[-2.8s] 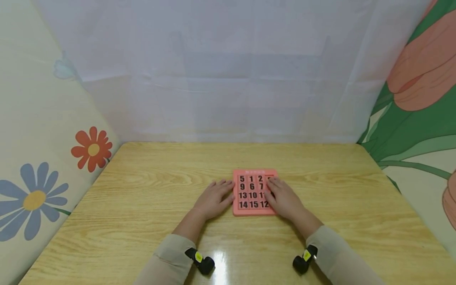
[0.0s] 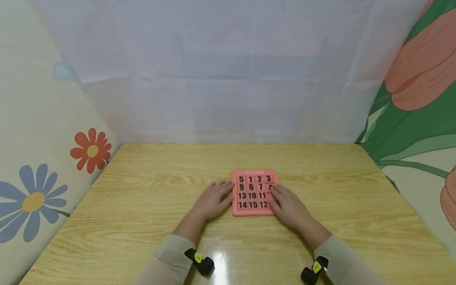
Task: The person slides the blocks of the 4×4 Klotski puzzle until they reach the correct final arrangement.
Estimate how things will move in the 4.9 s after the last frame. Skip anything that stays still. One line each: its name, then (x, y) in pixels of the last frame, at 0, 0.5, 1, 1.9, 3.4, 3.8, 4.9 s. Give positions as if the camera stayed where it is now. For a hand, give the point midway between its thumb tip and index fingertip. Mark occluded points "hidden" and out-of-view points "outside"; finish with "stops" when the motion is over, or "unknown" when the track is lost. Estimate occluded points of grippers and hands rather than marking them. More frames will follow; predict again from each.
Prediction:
right hand: (255, 193) (254, 191) (257, 198) (258, 209) (254, 200) (245, 209) (250, 211)

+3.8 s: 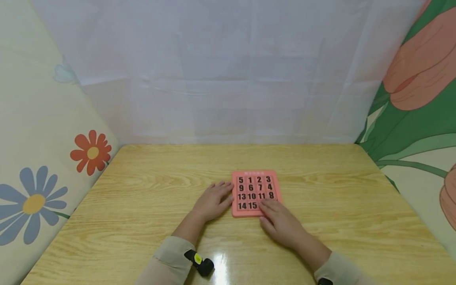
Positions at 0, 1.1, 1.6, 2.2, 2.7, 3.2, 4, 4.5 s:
pink number 12 tile: (263, 205) (269, 205) (273, 205) stops
pink number 15 tile: (253, 206) (253, 206) (253, 206) (253, 205) (254, 205) (261, 206) stops
right hand: (245, 209) (249, 212) (254, 211) (237, 211) (235, 211) (242, 211) (244, 209) (229, 210)

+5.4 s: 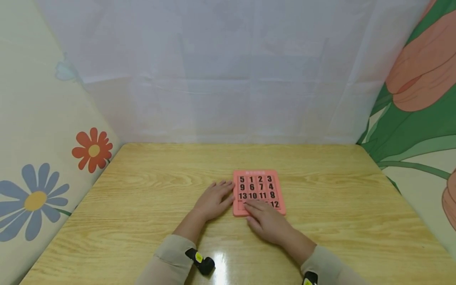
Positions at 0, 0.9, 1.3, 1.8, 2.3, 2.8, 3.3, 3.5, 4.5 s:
right hand: (231, 210) (238, 209) (232, 206) (226, 199) (226, 203) (227, 208) (228, 205) (229, 199) (226, 193)

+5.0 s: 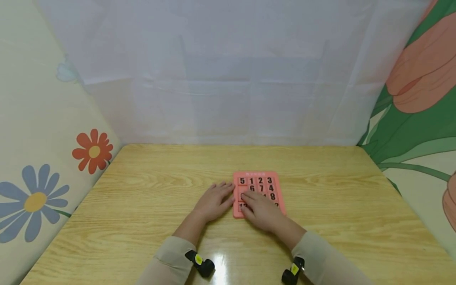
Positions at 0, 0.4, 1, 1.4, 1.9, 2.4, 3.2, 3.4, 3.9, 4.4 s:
right hand: (226, 200) (226, 200) (227, 186) (225, 184) (225, 187) (226, 190) (226, 193) (227, 193) (233, 187) (236, 186)

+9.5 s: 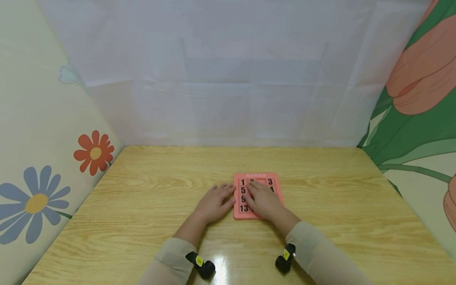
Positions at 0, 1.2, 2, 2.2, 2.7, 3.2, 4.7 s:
pink number 3 tile: (270, 182) (270, 182) (267, 181) (267, 181) (262, 181) stops
right hand: (230, 187) (251, 185) unknown

